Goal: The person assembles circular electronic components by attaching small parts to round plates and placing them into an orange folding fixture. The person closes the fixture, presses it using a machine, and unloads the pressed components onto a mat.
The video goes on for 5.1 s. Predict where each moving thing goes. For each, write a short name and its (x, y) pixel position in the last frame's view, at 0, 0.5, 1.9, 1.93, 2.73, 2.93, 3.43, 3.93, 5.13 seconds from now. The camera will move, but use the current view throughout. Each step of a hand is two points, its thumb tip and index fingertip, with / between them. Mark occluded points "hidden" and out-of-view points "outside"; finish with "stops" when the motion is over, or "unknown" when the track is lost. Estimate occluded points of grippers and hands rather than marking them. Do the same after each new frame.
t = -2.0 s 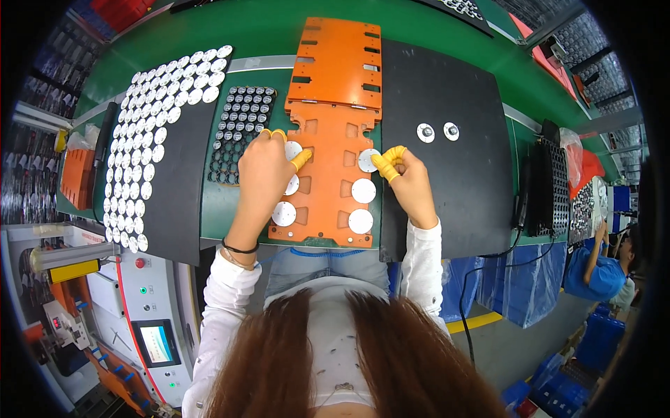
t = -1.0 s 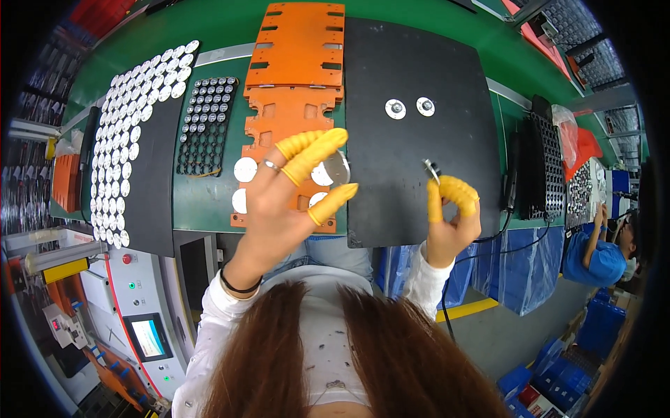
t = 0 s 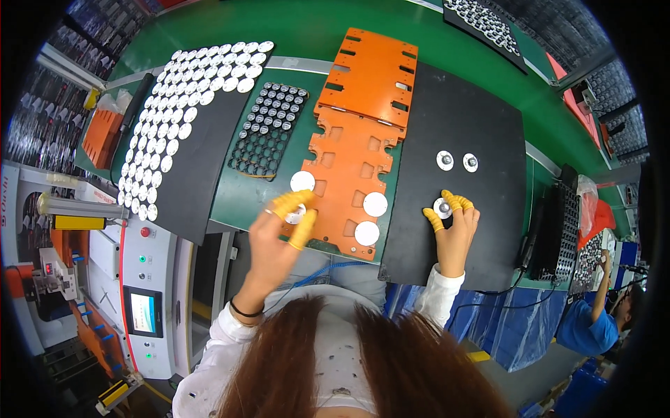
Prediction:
white round plate with capacitor: (375, 204) (375, 204) (454, 194) (474, 194) (485, 200) stops
white round plate with capacitor: (366, 233) (366, 233) (438, 228) (454, 225) (499, 215) (496, 218) (507, 203) stops
white round plate with capacitor: (303, 183) (303, 183) (290, 177) (290, 176) (474, 186) (470, 181) (460, 170) stops
white round plate with capacitor: (294, 212) (294, 212) (284, 207) (283, 206) (397, 196) (422, 194) (474, 189) (468, 193) (468, 193)
left hand: (315, 220)/(312, 195) (278, 189)/(274, 182) (290, 170)/(291, 174) (287, 169)/(290, 174) (466, 186)/(465, 187) (468, 188)/(465, 189) (458, 203)/(455, 192) (368, 242)/(371, 210) (195, 105)/(186, 94)
right hand: (429, 213)/(448, 194) (383, 210)/(390, 202) (458, 198)/(462, 201) (481, 196)/(485, 199) (492, 228)/(500, 226) (492, 231)/(501, 228) (491, 230)/(498, 217) (494, 232)/(499, 220) (243, 142)/(244, 127)

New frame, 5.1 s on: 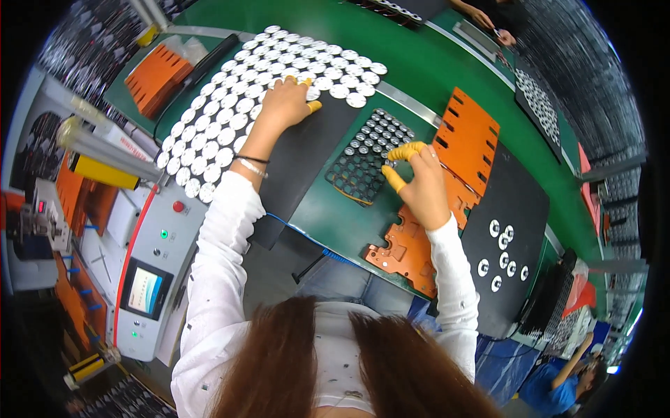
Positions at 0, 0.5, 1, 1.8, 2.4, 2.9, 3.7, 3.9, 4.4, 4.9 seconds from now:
small black capacitor: (389, 163) (445, 231) (450, 248) (450, 254) (454, 266) (441, 264) (433, 258) (434, 259) (438, 259) (431, 250)
white round plate: hidden hidden hidden hidden (334, 104) (423, 239) (430, 256) (430, 257) (432, 258) (429, 252)
left hand: (311, 103)/(301, 86) (301, 90)/(296, 79) (302, 93)/(292, 85) (308, 99)/(294, 90) (337, 109)/(333, 95) (422, 239)/(428, 215) (424, 273)/(433, 233) (424, 274)/(434, 236) (427, 274)/(436, 238) (423, 259)/(426, 232)
right hand: (387, 172)/(395, 159) (439, 238)/(453, 231) (445, 256)/(461, 247) (449, 263)/(463, 254) (448, 275)/(463, 260) (433, 272)/(451, 256) (431, 267)/(445, 250) (432, 268)/(446, 252) (435, 267)/(447, 256) (432, 264)/(444, 249)

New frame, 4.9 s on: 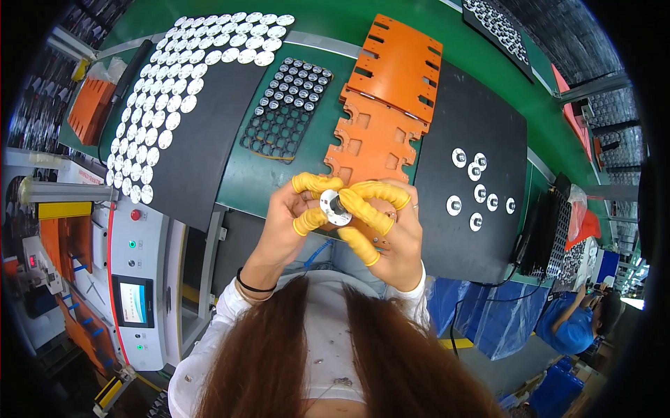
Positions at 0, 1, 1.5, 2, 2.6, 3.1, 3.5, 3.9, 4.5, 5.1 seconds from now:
white round plate: (335, 208) (423, 142) (412, 138) (413, 138) (411, 137) (409, 136) (410, 133) (408, 141) stops
white round plate: (188, 103) (188, 103) (188, 103) (188, 103) (188, 103) (188, 103) (188, 103) (188, 103) (172, 105) (172, 130)
left hand: (327, 218)/(334, 183) (305, 175)/(313, 185) (274, 175)/(282, 174) (261, 145)/(271, 141) (203, 119)/(191, 100) (240, 136)/(241, 118) (272, 152)/(276, 138) (196, 148)/(197, 134) (178, 111)/(168, 101) (192, 129)/(193, 107)
right hand: (346, 224)/(351, 202) (427, 139)/(433, 132) (417, 138)/(430, 133) (419, 136)/(433, 133) (390, 115)/(410, 106) (428, 140)/(434, 137) (413, 131)/(424, 130) (440, 131)/(447, 130) (263, 116)/(264, 103) (246, 111)/(242, 98)

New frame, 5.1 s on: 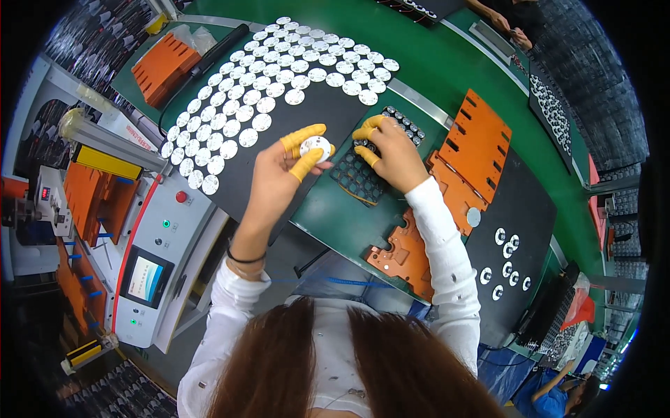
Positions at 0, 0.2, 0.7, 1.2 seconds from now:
white round plate: (315, 149) (337, 174) (421, 238) (443, 246)
small black capacitor: (362, 143) (384, 181) (429, 241) (443, 247)
left hand: (318, 152)/(320, 130) (340, 179)/(338, 147) (416, 255)/(426, 210) (438, 270)/(447, 221)
right hand: (360, 151)/(360, 137) (377, 191)/(382, 167) (424, 252)/(442, 229) (435, 257)/(456, 237)

